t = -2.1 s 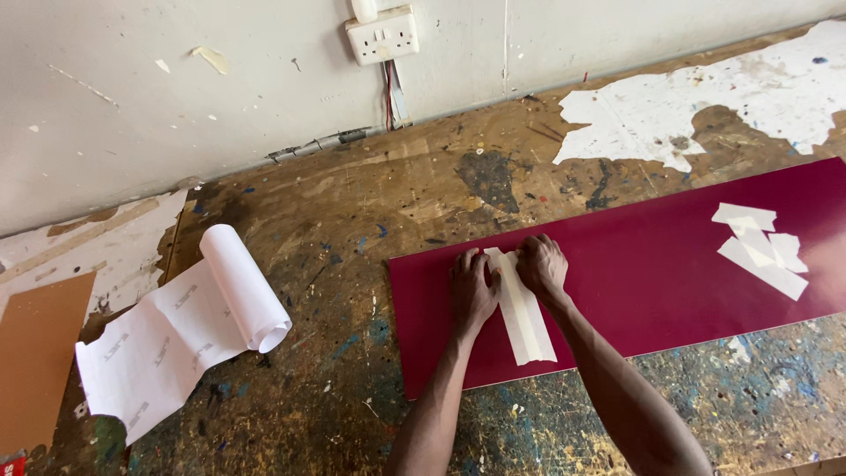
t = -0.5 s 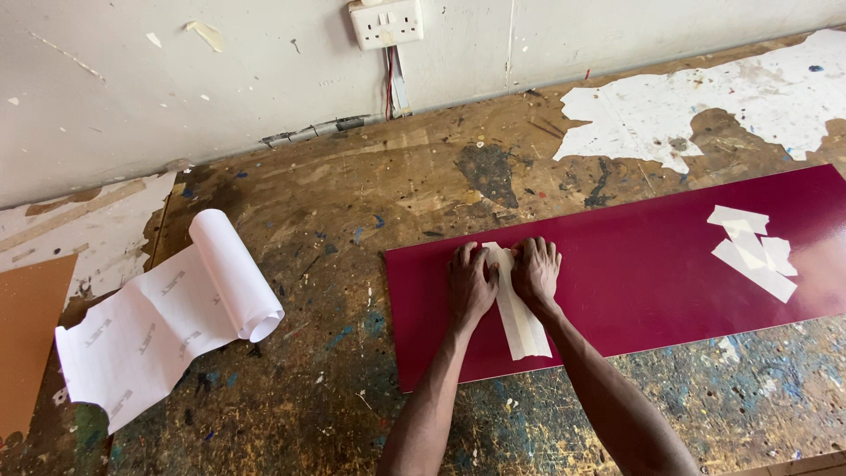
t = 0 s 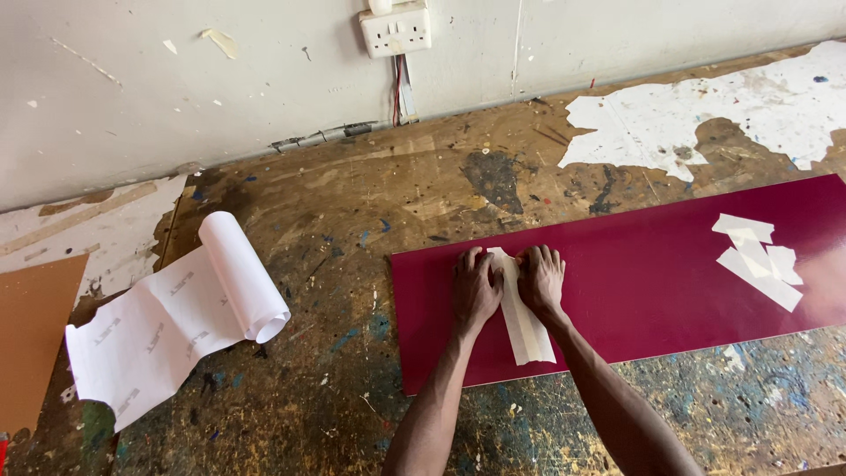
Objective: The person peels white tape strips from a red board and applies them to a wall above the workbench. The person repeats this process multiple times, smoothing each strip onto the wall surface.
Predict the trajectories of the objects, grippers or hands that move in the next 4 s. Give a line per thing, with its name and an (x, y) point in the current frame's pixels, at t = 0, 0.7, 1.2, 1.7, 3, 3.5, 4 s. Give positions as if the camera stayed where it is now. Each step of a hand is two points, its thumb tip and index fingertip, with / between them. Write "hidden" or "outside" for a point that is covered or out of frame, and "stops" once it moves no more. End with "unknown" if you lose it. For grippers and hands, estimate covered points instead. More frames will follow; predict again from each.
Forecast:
left hand: (499, 269)/(492, 257) (499, 269)/(493, 257) (513, 263)/(512, 256) (512, 260)/(512, 256) (499, 265)/(502, 259) stops
right hand: (519, 260)/(522, 260) (517, 262)/(521, 262) (518, 258)/(522, 258) (517, 270)/(515, 251) (519, 270)/(517, 267) (520, 279)/(519, 276) (523, 281)/(521, 279)

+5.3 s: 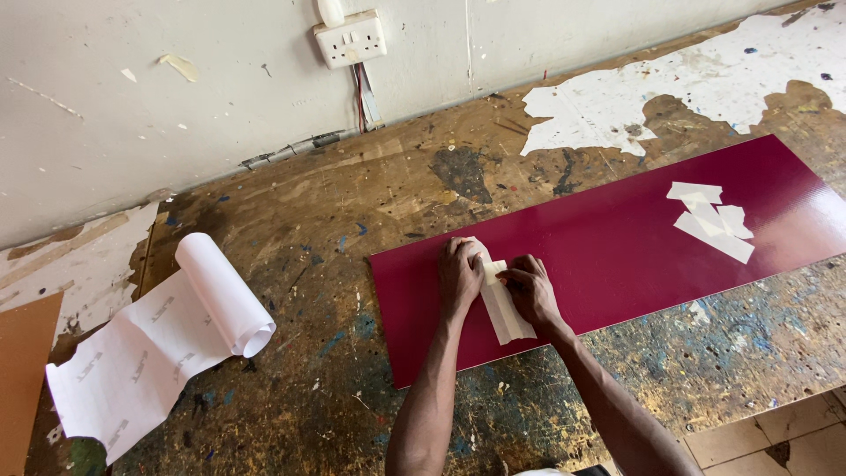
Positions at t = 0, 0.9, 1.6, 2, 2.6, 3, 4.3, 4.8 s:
right hand: (500, 278)/(500, 277) (505, 289)/(503, 288) (509, 288)/(506, 287) (510, 291)/(506, 289) (516, 297)/(509, 296) (518, 299)/(512, 298) (524, 307)/(518, 307) (526, 309)/(521, 309)

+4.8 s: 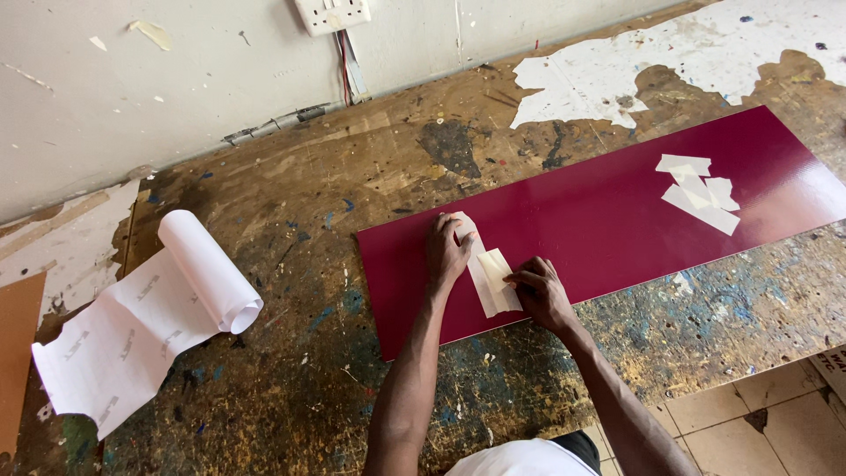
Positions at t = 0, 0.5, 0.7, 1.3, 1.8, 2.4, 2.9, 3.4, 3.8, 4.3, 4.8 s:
white masking tape strip: (498, 270) (499, 270) (499, 271) (500, 272) (502, 274) (503, 276) (505, 279) (505, 282) (506, 286) stops
right hand: (513, 282)/(508, 282) (515, 285)/(508, 283) (516, 285)/(508, 283) (516, 287)/(511, 285) (520, 290)/(515, 289) (521, 292)/(519, 291) (524, 296)/(519, 294) (522, 300)/(518, 297) (526, 305)/(520, 303) (526, 309)/(521, 305) (531, 309)/(526, 307)

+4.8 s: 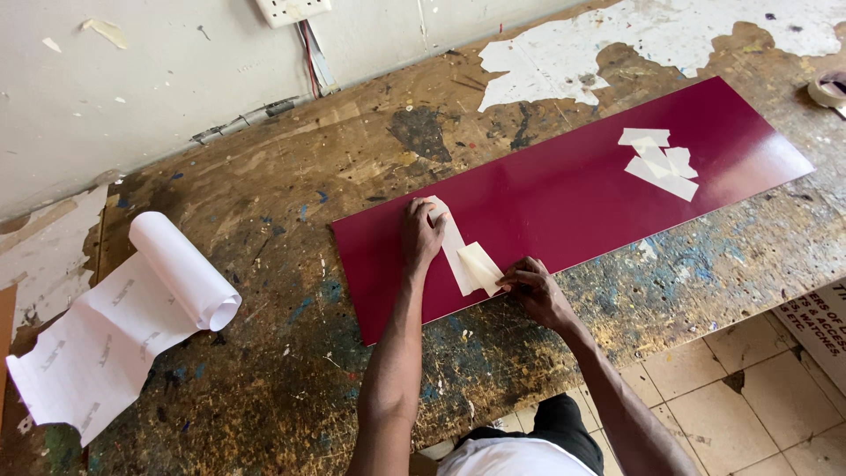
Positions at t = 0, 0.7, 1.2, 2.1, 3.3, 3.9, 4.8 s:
white masking tape strip: (481, 267) (481, 269) (485, 272) (489, 276) (500, 280) (501, 281) (508, 288)
left hand: (446, 216)/(435, 209) (457, 238)/(440, 213) stops
right hand: (502, 286)/(498, 284) (501, 290)/(499, 286) (507, 292)/(504, 288) (513, 298)/(509, 296) (530, 297)/(527, 295) (535, 301)/(531, 298) (547, 307)/(539, 307)

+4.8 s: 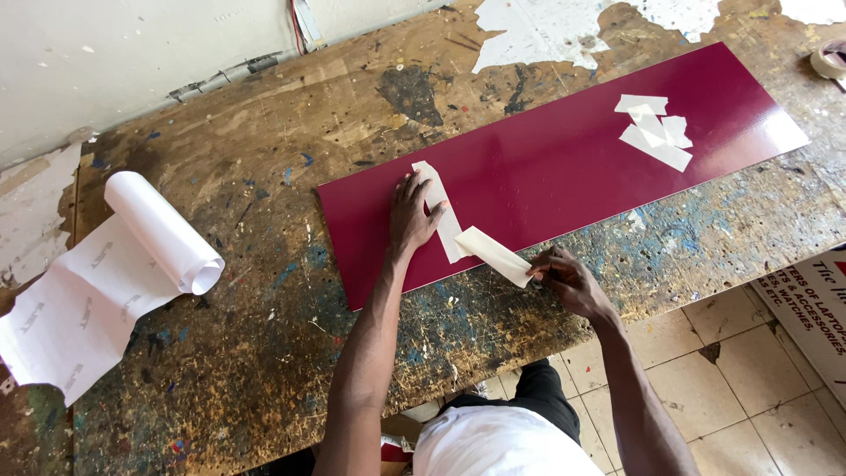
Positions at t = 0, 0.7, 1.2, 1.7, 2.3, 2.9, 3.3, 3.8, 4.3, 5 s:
white masking tape strip: (496, 257) (497, 260) (501, 263) (503, 263) (504, 262) (505, 266) (507, 267) (509, 269) (513, 272) (517, 273)
left hand: (447, 203)/(431, 181) (447, 202)/(430, 180) (447, 202)/(430, 181) (448, 204)/(432, 188) (458, 236)/(459, 233) (462, 259)/(460, 247) stops
right hand: (534, 276)/(526, 275) (539, 282)/(533, 280) (543, 286)/(539, 283) (547, 285)/(542, 283) (552, 286)/(546, 284) (551, 291)/(547, 287) (551, 291)/(544, 289) (553, 293)/(547, 291) (558, 296)/(551, 293) (568, 292)/(560, 291)

